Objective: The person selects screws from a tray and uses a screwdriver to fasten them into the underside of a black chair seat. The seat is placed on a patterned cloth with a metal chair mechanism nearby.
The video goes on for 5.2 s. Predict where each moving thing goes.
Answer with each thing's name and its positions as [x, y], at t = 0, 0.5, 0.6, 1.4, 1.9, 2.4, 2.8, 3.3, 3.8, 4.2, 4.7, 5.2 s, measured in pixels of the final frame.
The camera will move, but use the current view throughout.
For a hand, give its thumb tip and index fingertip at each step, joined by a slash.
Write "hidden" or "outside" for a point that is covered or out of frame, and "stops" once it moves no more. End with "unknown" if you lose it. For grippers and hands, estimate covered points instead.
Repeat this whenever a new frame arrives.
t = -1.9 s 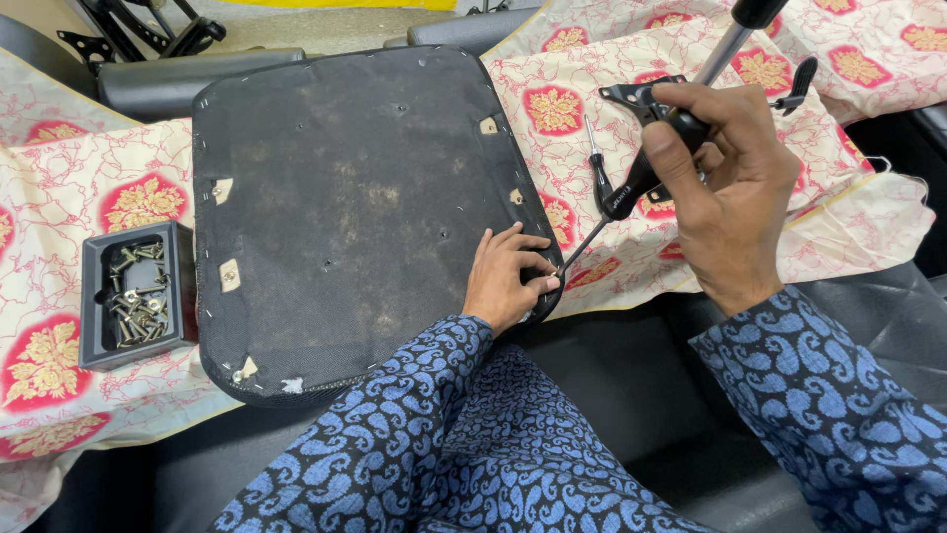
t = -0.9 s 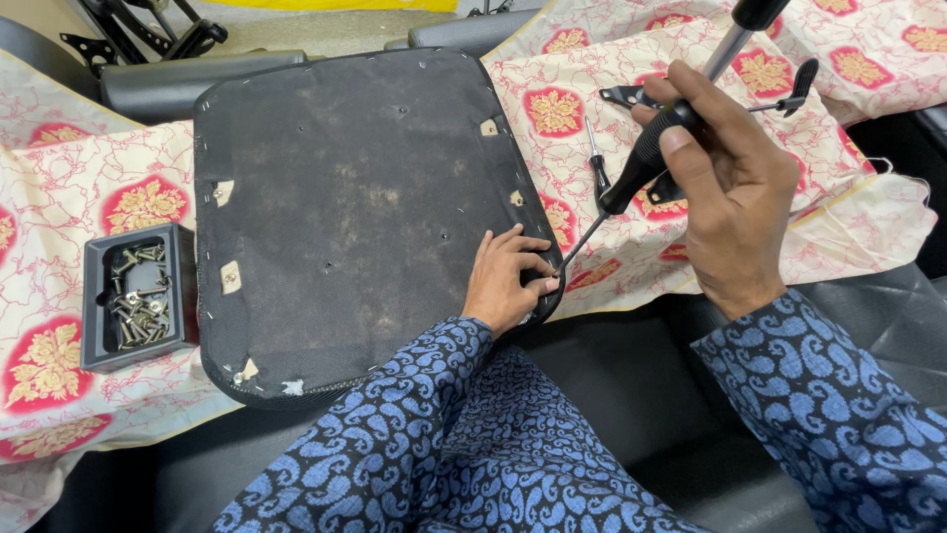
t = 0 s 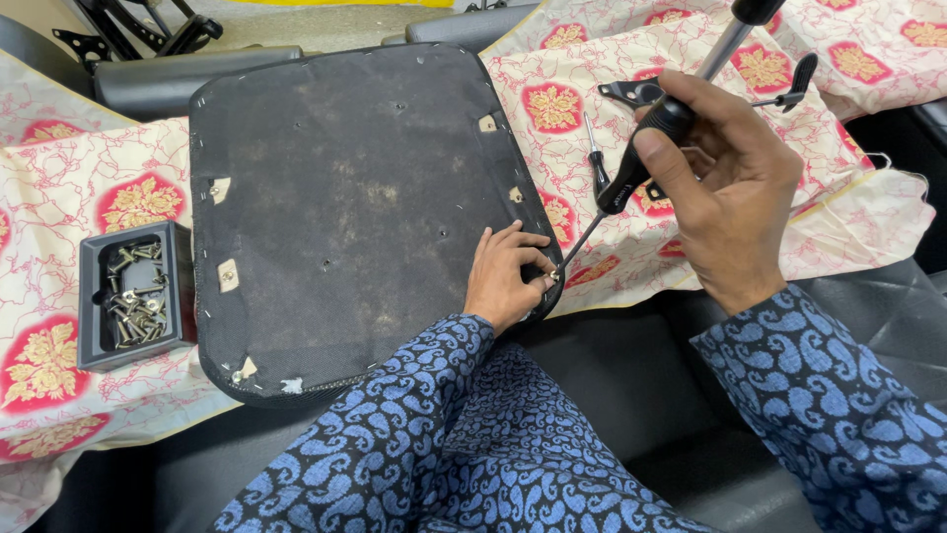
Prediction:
right hand: [643, 138]/[664, 87] [670, 134]/[678, 78] [650, 126]/[662, 95] [662, 136]/[664, 108] [652, 125]/[663, 94] [682, 131]/[682, 77] [681, 124]/[662, 73] [650, 133]/[661, 101] [651, 127]/[659, 83] [681, 127]/[674, 72] [664, 122]/[664, 82] [648, 126]/[661, 99]

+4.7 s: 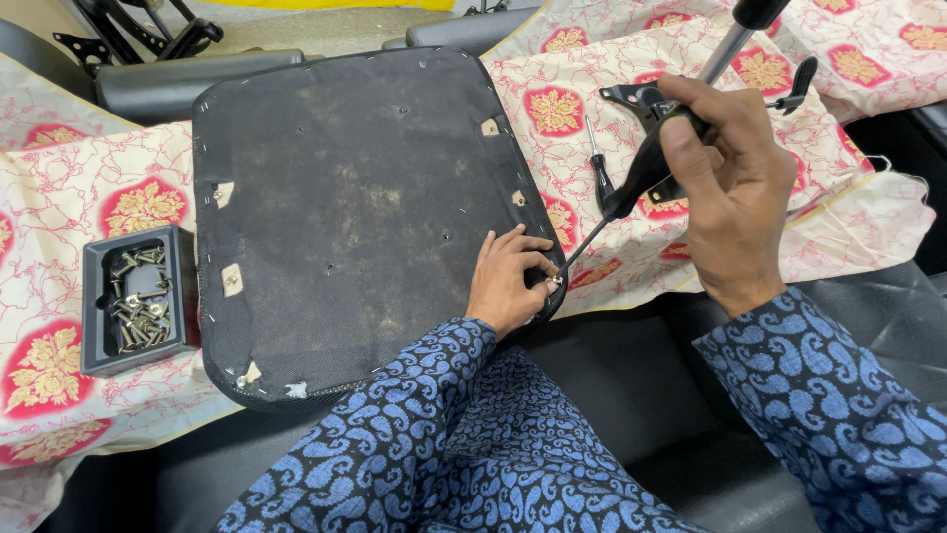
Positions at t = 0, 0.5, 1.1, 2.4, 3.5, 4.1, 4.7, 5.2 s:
right hand: [668, 127]/[668, 87] [653, 131]/[665, 104] [670, 140]/[675, 91] [687, 140]/[678, 77] [657, 135]/[657, 101] [648, 135]/[651, 96] [675, 150]/[670, 86] [654, 127]/[658, 89]

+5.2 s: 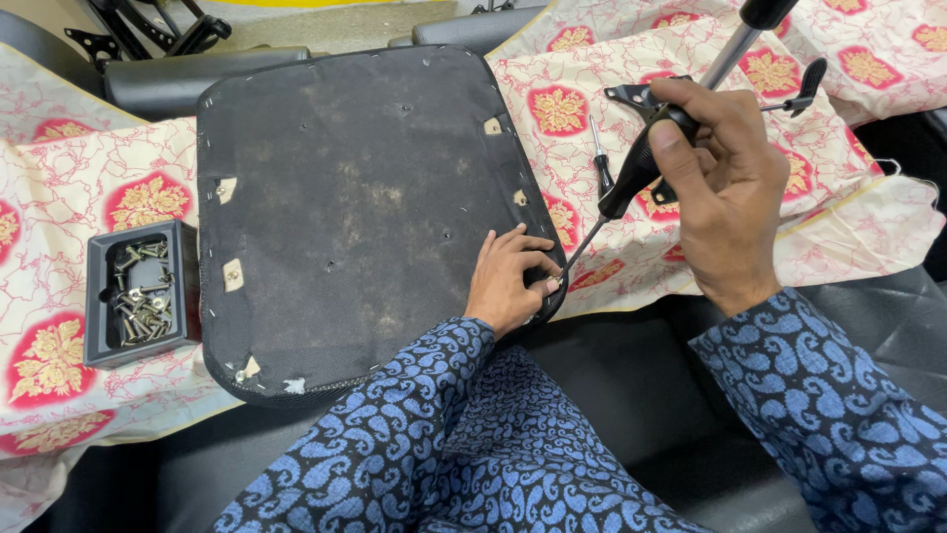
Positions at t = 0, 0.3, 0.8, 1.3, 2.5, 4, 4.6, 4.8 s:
right hand: [654, 125]/[658, 87] [665, 141]/[668, 85] [671, 141]/[676, 72] [673, 124]/[662, 81] [688, 141]/[674, 84] [673, 120]/[663, 83] [666, 129]/[656, 92] [679, 138]/[677, 77]

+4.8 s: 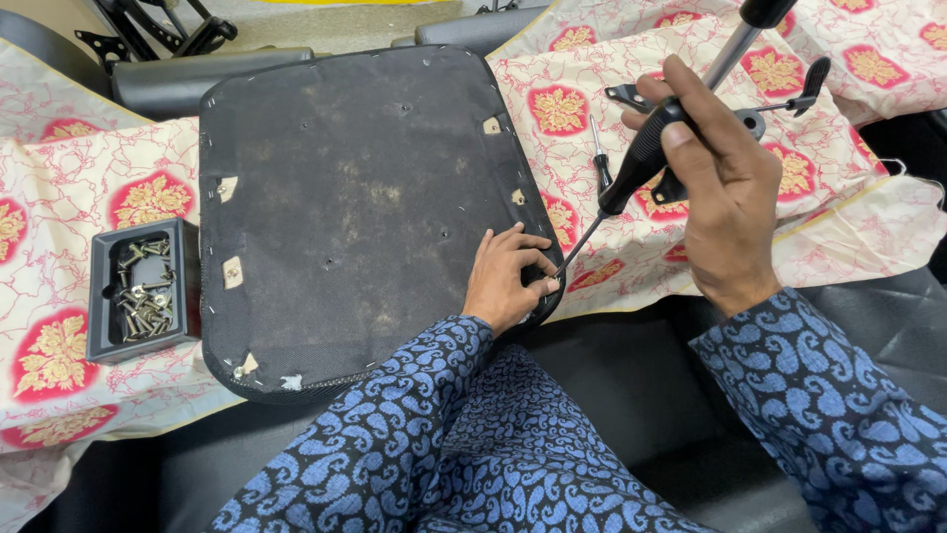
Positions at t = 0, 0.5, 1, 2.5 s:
right hand: [676, 135]/[674, 74] [682, 132]/[671, 82] [658, 125]/[652, 94] [635, 133]/[647, 106]

